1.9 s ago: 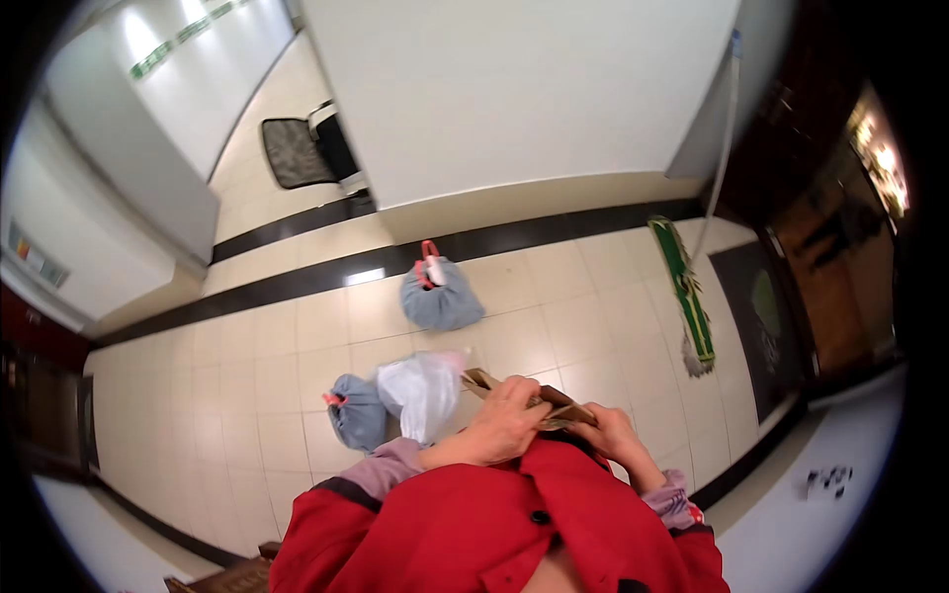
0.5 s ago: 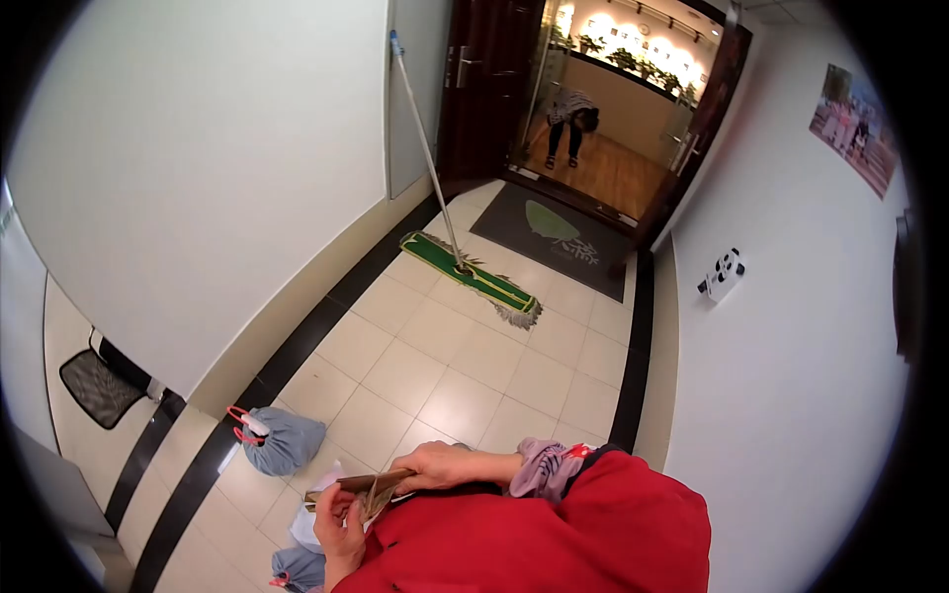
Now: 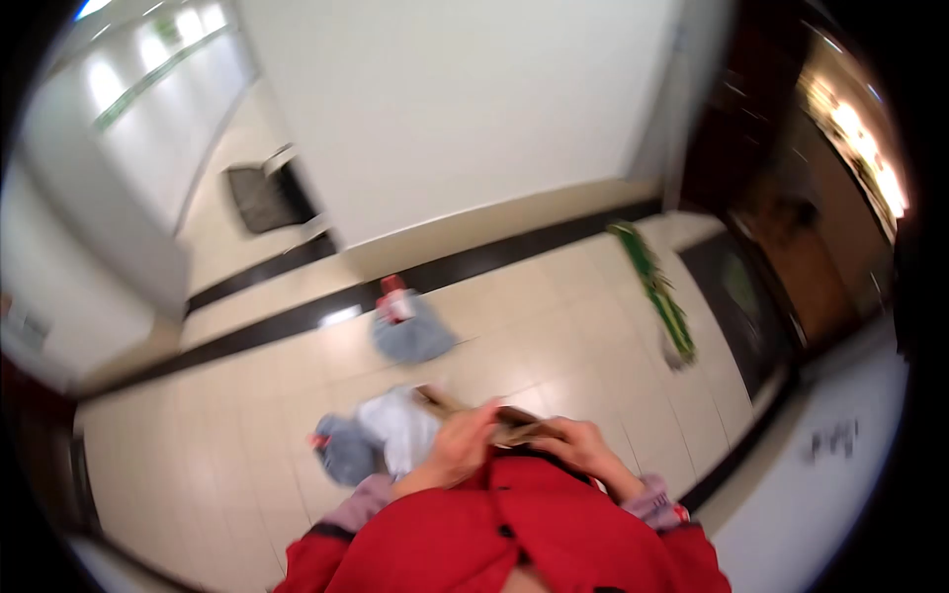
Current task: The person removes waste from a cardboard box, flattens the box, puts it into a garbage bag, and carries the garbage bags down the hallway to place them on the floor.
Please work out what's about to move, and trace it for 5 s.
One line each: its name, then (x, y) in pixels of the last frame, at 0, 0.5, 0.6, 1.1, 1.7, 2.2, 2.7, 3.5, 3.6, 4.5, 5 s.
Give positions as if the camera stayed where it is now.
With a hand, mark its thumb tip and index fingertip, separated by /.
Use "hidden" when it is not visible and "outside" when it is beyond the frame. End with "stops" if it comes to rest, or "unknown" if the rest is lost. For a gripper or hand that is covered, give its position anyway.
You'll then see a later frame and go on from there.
flattened brown cardboard box: (501, 423) (466, 426) (466, 427) (463, 442) (465, 419) (442, 418) (458, 358) (476, 351) (490, 332) (515, 355) (507, 351)
left hand: (489, 430)/(491, 404) (468, 446)/(457, 396) (465, 446)/(454, 399) (455, 448)/(461, 434) (459, 440)/(457, 388) (427, 419)/(431, 383) (425, 375)/(428, 366) (454, 370)/(452, 357) (470, 365)/(466, 351) (507, 396)/(503, 357) (516, 385)/(501, 350)
right hand: (536, 443)/(535, 431) (509, 447)/(514, 434) (506, 447)/(512, 435) (502, 460)/(496, 433) (516, 428)/(526, 417) (517, 392)/(524, 383) (563, 344)/(574, 301) (540, 354)/(543, 334) (514, 365)/(528, 329) (529, 353)/(532, 321) (530, 347)/(523, 323)

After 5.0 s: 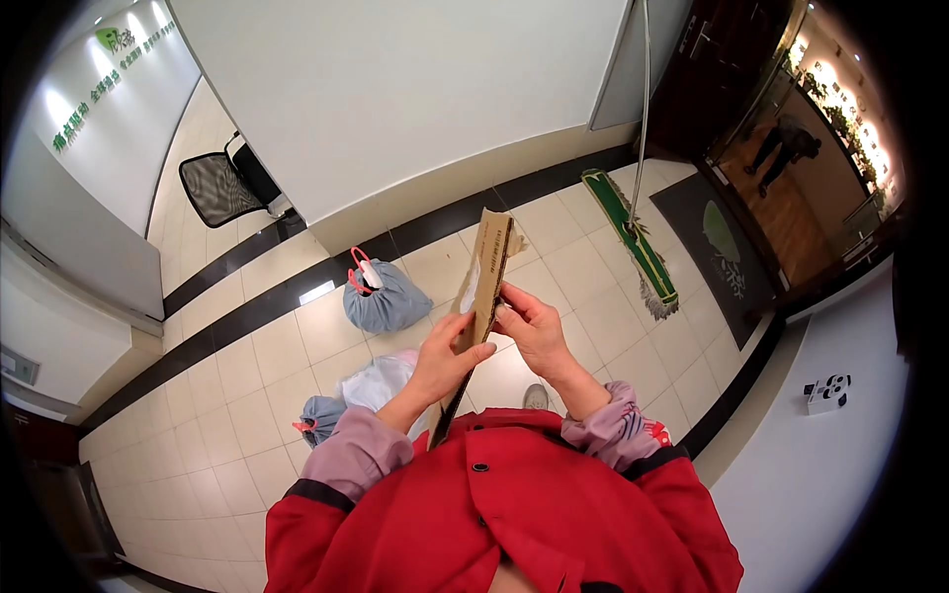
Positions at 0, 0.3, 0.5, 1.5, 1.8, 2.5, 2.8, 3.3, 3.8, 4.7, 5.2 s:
flattened brown cardboard box: (477, 314) (460, 295) (460, 297) (447, 327) (448, 311) (461, 348) (476, 342) (475, 334) (463, 336) (467, 339) (463, 345)
left hand: (491, 351)/(472, 313) (482, 332)/(460, 288) (452, 331)/(446, 290) (416, 327)/(409, 280) (426, 326)/(421, 280) (420, 322)/(423, 282) (424, 320)/(429, 282) (431, 309)/(433, 273) (433, 317)/(438, 285) (457, 330)/(458, 295) (416, 341)/(427, 305)
right hand: (503, 308)/(493, 282) (506, 306)/(495, 283) (511, 306)/(501, 284) (477, 281)/(466, 268) (467, 283)/(477, 277) (492, 279)/(487, 263) (484, 273)/(502, 236) (480, 258)/(510, 217) (497, 276)/(509, 234) (486, 284)/(485, 253) (510, 303)/(508, 258)

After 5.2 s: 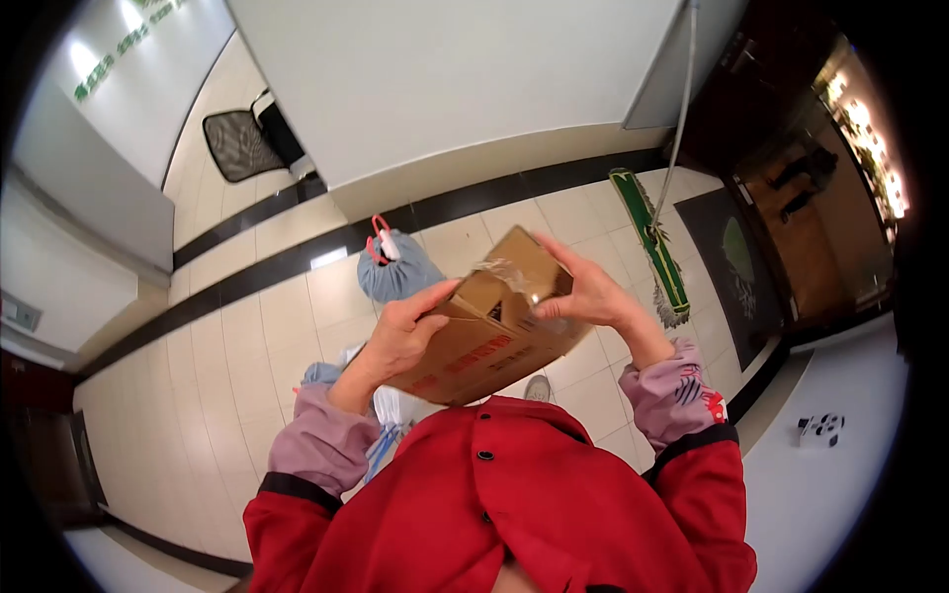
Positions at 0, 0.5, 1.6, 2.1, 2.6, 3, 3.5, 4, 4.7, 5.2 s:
flattened brown cardboard box: (489, 329) (406, 423) (377, 366) (432, 420) (393, 418) (389, 411) (369, 382) (346, 362) (368, 353) (377, 372)
gray garbage bag with red drawstring: (320, 377) (320, 377) (320, 377) (320, 377) (288, 390) (286, 391) (300, 390) (300, 371) (312, 380) (313, 371)
left hand: (441, 319)/(457, 283) (381, 440)/(378, 429) (352, 423)/(363, 415) (300, 392)/(295, 379) (288, 416)/(291, 419) (274, 406)/(279, 408) (275, 398)/(280, 398) (289, 401)/(278, 378) (311, 416)/(311, 415) (306, 392)/(308, 392)
right hand: (542, 291)/(545, 245) (465, 397)/(462, 381) (427, 379)/(428, 364) (449, 430)/(457, 421) (404, 427)/(416, 419) (398, 429)/(411, 420) (373, 420)/(381, 413) (323, 416)/(325, 414) (343, 397)/(345, 397) (345, 414)/(348, 412)

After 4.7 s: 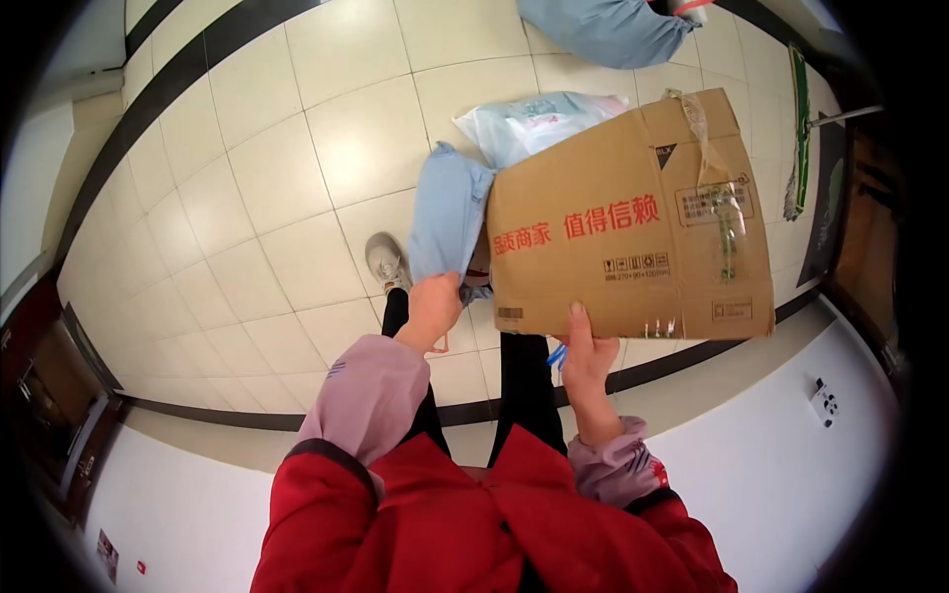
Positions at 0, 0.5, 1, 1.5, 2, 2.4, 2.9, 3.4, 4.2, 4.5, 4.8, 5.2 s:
flattened brown cardboard box: (626, 230) (611, 248) (561, 292) (549, 267) (500, 292) (470, 265) (456, 291) (491, 319) (479, 291) (473, 282) (463, 288) (408, 264)
gray garbage bag with red drawstring: (448, 219) (454, 210) (454, 200) (448, 222) (428, 231) (420, 249) (422, 265) (433, 222) (444, 246) (436, 236) (431, 244) (419, 232)
left hand: (452, 287)/(451, 285) (452, 255)/(452, 251) (438, 251)/(442, 255) (456, 278)/(451, 266) (459, 313)/(456, 318) (442, 320)/(441, 316) (439, 327)/(440, 321) (402, 277)/(400, 276) (446, 303)/(440, 283) (445, 305)/(439, 280) (437, 299)/(428, 271) (405, 283)/(397, 267)
right hand: (575, 310)/(569, 302) (553, 319)/(551, 310) (507, 355)/(506, 346) (492, 330)/(494, 323) (469, 333)/(479, 314) (501, 351)/(531, 282) (490, 329)/(487, 266) (543, 350)/(539, 325) (473, 310)/(475, 300) (458, 305)/(460, 296) (449, 309)/(450, 297) (409, 296)/(416, 287)

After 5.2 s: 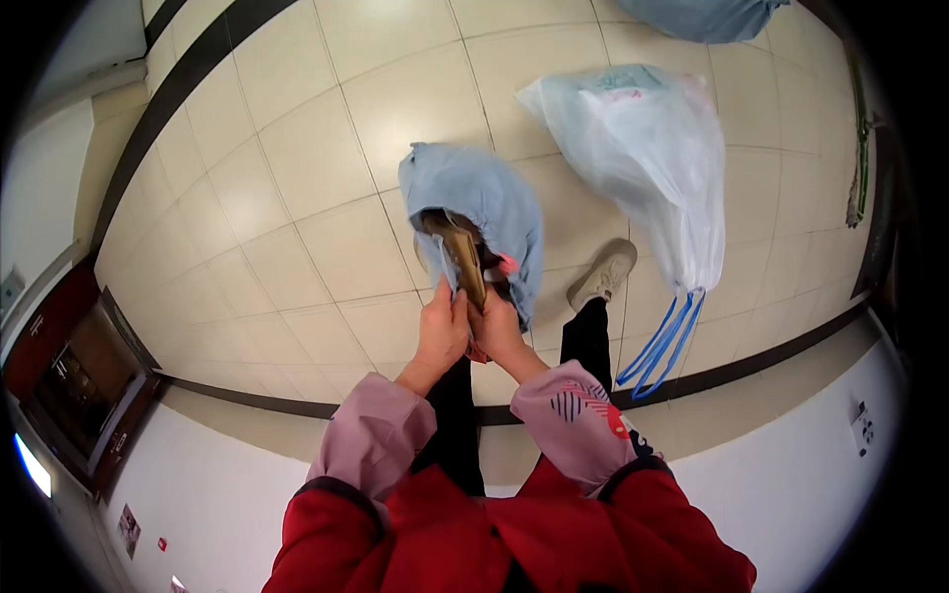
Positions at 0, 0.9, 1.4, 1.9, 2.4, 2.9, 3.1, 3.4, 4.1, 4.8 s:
flattened brown cardboard box: (466, 264) (459, 244) (461, 264) (484, 286) (502, 286) (600, 239) (639, 237) (641, 223) (530, 317) (218, 386)
gray garbage bag with red drawstring: (477, 222) (490, 220) (494, 223) (546, 256) (545, 226) (642, 189) (677, 190) (672, 173) (582, 249) (256, 396)
white garbage bag with blue drawstring: (648, 154) (648, 154) (648, 154) (706, 169) (728, 160) (735, 118) (737, 115) (738, 109) (730, 165) (751, 161)
gray garbage bag with red drawstring: (700, 16) (700, 16) (700, 16) (700, 16) (700, 16) (700, 16) (700, 16) (767, 17) (782, 90) hidden
left hand: (463, 291)/(451, 270) (466, 306)/(478, 308) (453, 284)/(434, 270) (442, 324)/(437, 310) (467, 347)/(457, 334) (557, 300)/(552, 284) (598, 289)/(596, 274) (611, 279)/(609, 269) (507, 372)/(499, 363) (228, 432)/(223, 419)
right hand: (466, 303)/(474, 292) (487, 322)/(485, 311) (691, 289)/(718, 285) (765, 278)/(760, 273) (836, 147)/(847, 143) unknown

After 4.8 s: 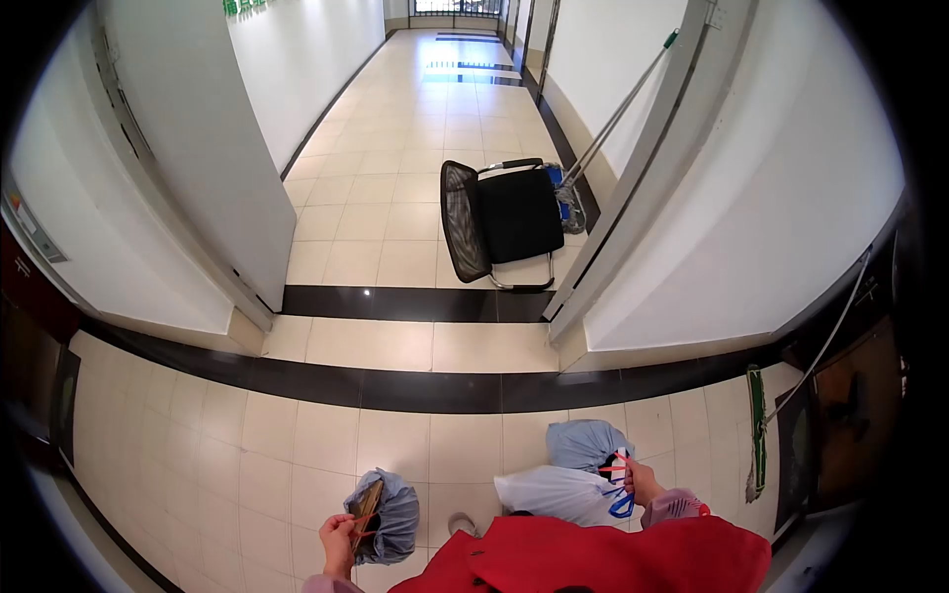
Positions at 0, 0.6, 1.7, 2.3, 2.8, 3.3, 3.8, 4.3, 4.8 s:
flattened brown cardboard box: (365, 508) (261, 329) (304, 122) (342, 93) (389, 57) (431, 37) (468, 31) (489, 34) (505, 46)
gray garbage bag with red drawstring: (383, 516) (279, 335) (308, 127) (348, 96) (388, 59) (434, 39) (467, 32) (489, 34) (507, 46)
white garbage bag with blue drawstring: (560, 495) (457, 367) (381, 225) (392, 144) (439, 102) (472, 74) (493, 59) (500, 54) (509, 54)
gray garbage bag with red drawstring: (589, 446) (523, 363) (435, 302) (417, 210) (463, 143) (498, 109) (514, 88) (515, 81) (526, 83)
left hand: (351, 524)/(350, 520) (241, 327)/(243, 327) (297, 118)/(299, 119) (337, 88)/(338, 89) (385, 55)/(385, 56) (426, 34)/(427, 35) (464, 28)/(464, 30) (486, 31)/(485, 33) (502, 45)/(501, 46)
right hand: (628, 460)/(629, 473) (528, 355)/(530, 364) (381, 220)/(373, 220) (397, 139)/(392, 139) (448, 80)/(444, 80) (486, 60)/(484, 60) (512, 46)/(510, 45) (515, 43)/(513, 43) (520, 46)/(517, 46)

